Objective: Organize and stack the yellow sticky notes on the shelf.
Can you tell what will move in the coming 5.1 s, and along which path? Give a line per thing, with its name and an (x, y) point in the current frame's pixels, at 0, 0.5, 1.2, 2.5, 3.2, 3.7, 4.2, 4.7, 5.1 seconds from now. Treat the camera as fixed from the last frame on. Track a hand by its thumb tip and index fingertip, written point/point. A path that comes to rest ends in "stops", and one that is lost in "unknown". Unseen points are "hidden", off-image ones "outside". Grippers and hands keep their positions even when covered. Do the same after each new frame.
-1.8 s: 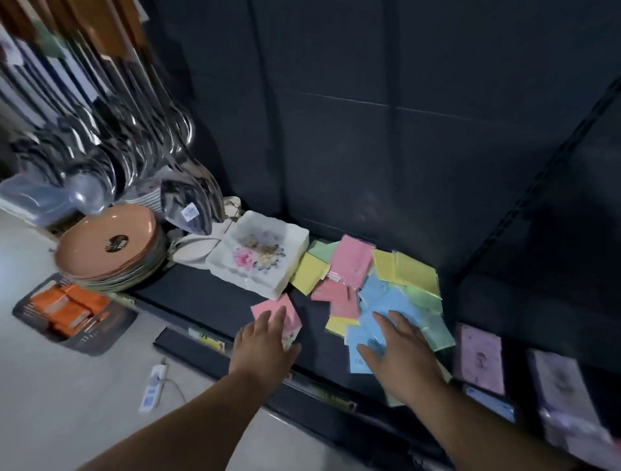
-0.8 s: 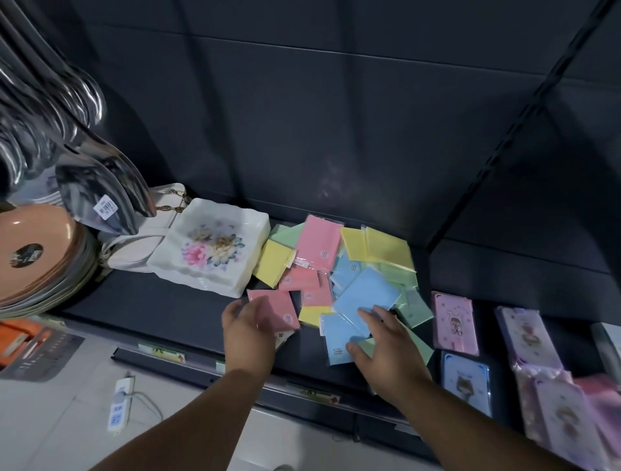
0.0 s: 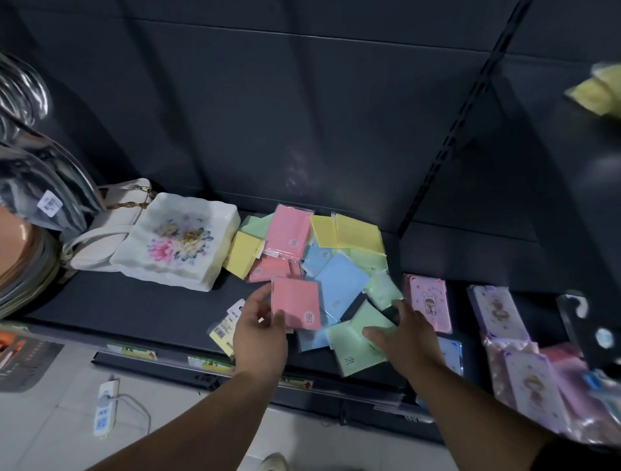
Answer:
square pink sticky note pack: (296, 304) (313, 298) (290, 291) hidden hidden hidden outside outside outside
small green sticky note pack: (373, 322) (370, 302) (315, 317) (517, 15) hidden hidden outside outside outside
square green sticky note pack: (353, 349) (353, 349) (354, 339) outside hidden hidden hidden outside outside
left hand: (278, 310)/(276, 283) (306, 318)/(311, 300) (301, 301)/(284, 283) unknown
right hand: (362, 330)/(391, 302) (362, 319)/(376, 303) (337, 363)/(378, 311) outside unknown

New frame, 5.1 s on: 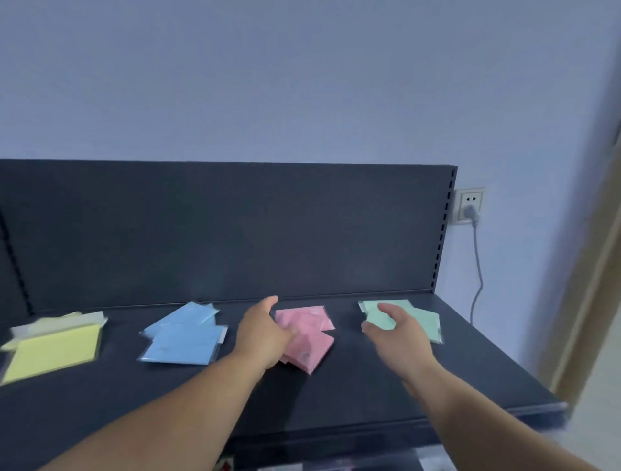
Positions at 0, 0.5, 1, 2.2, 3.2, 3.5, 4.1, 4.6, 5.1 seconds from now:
left hand: (292, 326)/(273, 294) (234, 337)/(209, 301) outside outside outside outside outside outside outside
right hand: (367, 319)/(378, 299) (250, 349)/(279, 313) outside outside outside outside outside outside outside

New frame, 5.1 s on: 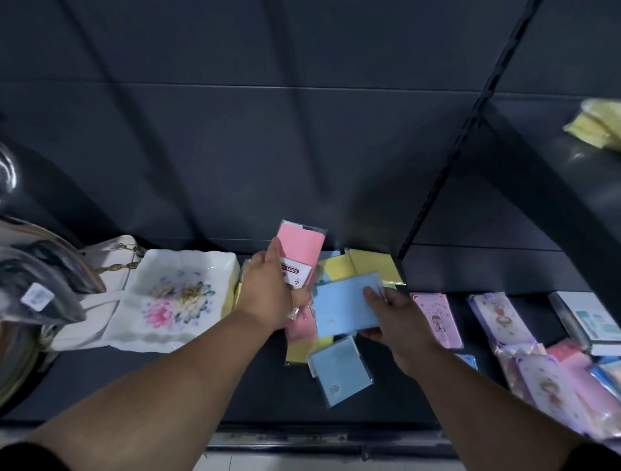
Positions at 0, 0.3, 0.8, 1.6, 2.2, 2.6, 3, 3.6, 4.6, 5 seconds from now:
small yellow sticky note pack with white label: (294, 273) (318, 301) (397, 200) hidden outside outside outside outside outside outside
large pink sticky note pack: (299, 248) (333, 267) (472, 160) hidden hidden outside outside stops
large blue sticky note pack: (347, 305) (364, 281) (559, 199) hidden hidden hidden outside outside outside outside
left hand: (314, 286)/(278, 235) (327, 321)/(305, 247) (456, 248)/(401, 128) unknown
right hand: (365, 289)/(360, 290) (366, 268)/(356, 273) (562, 173)/(534, 190) unknown

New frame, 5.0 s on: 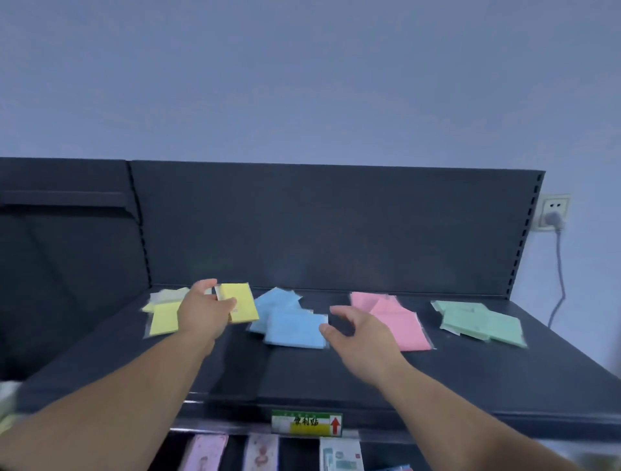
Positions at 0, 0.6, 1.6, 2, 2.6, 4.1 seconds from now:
small yellow sticky note pack with white label: (238, 302) (187, 327) stops
square blue sticky note pack: hidden hidden outside outside outside (38, 413)
rectangular pink sticky note pack: hidden (52, 404) (52, 404) (52, 404) (52, 404) (53, 383)
left hand: (232, 299)/(216, 281) (122, 355)/(93, 315) outside outside outside/(46, 442) (47, 398)/(33, 399)
right hand: (322, 322)/(330, 302) (131, 381)/(161, 332) outside (5, 468)/(38, 433) (80, 451)/(107, 428) (68, 418)/(73, 404)

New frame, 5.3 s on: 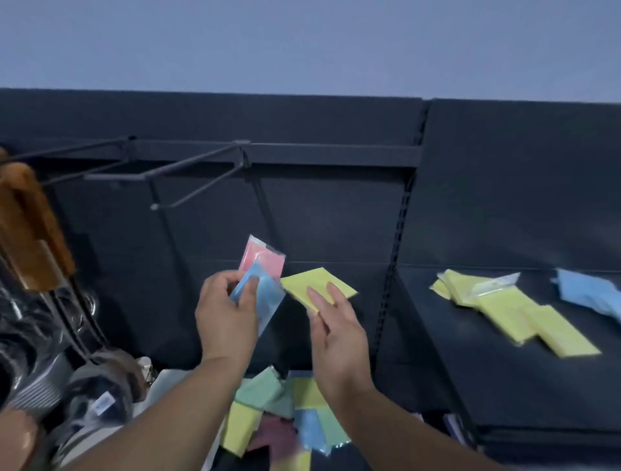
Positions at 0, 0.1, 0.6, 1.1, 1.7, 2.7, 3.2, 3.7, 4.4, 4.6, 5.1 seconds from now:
square blue sticky note pack: (261, 295) (291, 283) (459, 293) outside outside outside stops
rectangular pink sticky note pack: (262, 259) (290, 245) (448, 245) outside (608, 285) outside outside outside hidden hidden hidden
large yellow sticky note pack: (318, 288) (350, 272) (504, 314) (509, 325) stops
left hand: (250, 276)/(250, 278) (280, 263)/(281, 265) (454, 261)/(455, 264) outside outside outside outside outside/(579, 392) outside outside outside/(228, 463)
right hand: (315, 312)/(301, 289) (346, 297)/(333, 270) (521, 321)/(516, 292) outside outside outside outside outside outside outside outside/(324, 427)

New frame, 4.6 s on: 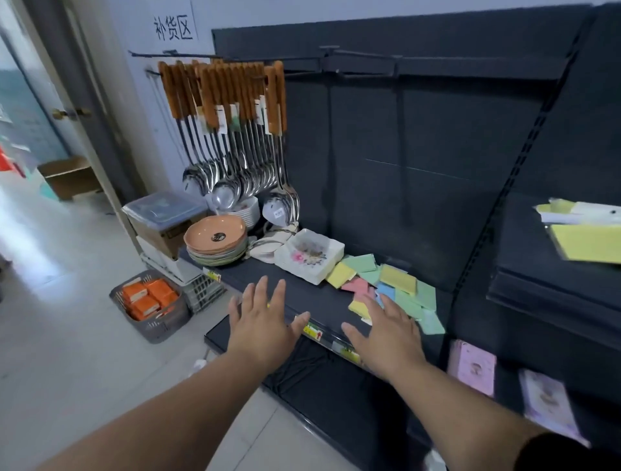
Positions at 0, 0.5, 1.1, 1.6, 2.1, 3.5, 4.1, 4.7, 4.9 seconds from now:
rectangular yellow sticky note pack: (398, 280) (398, 280) (398, 280) (401, 281) (391, 284) (379, 283) (355, 231) outside outside
large green sticky note pack: (416, 299) (416, 299) (416, 299) (416, 299) (409, 284) (407, 288) (372, 242) outside outside
pale green sticky note pack: (432, 322) (432, 322) hidden hidden (432, 308) (417, 316) (399, 278) outside outside
left hand: (307, 306)/(281, 273) (348, 291)/(330, 267) (396, 284)/(394, 263) (400, 278)/(397, 261) (389, 280)/(389, 278) (377, 279)/(366, 258) (347, 230)/(337, 199) outside outside
right hand: (344, 318)/(363, 290) (380, 301)/(395, 286) (416, 304)/(435, 299) (418, 298)/(431, 296) (410, 292)/(413, 287) (410, 325)/(426, 302) (413, 278)/(425, 253) outside outside

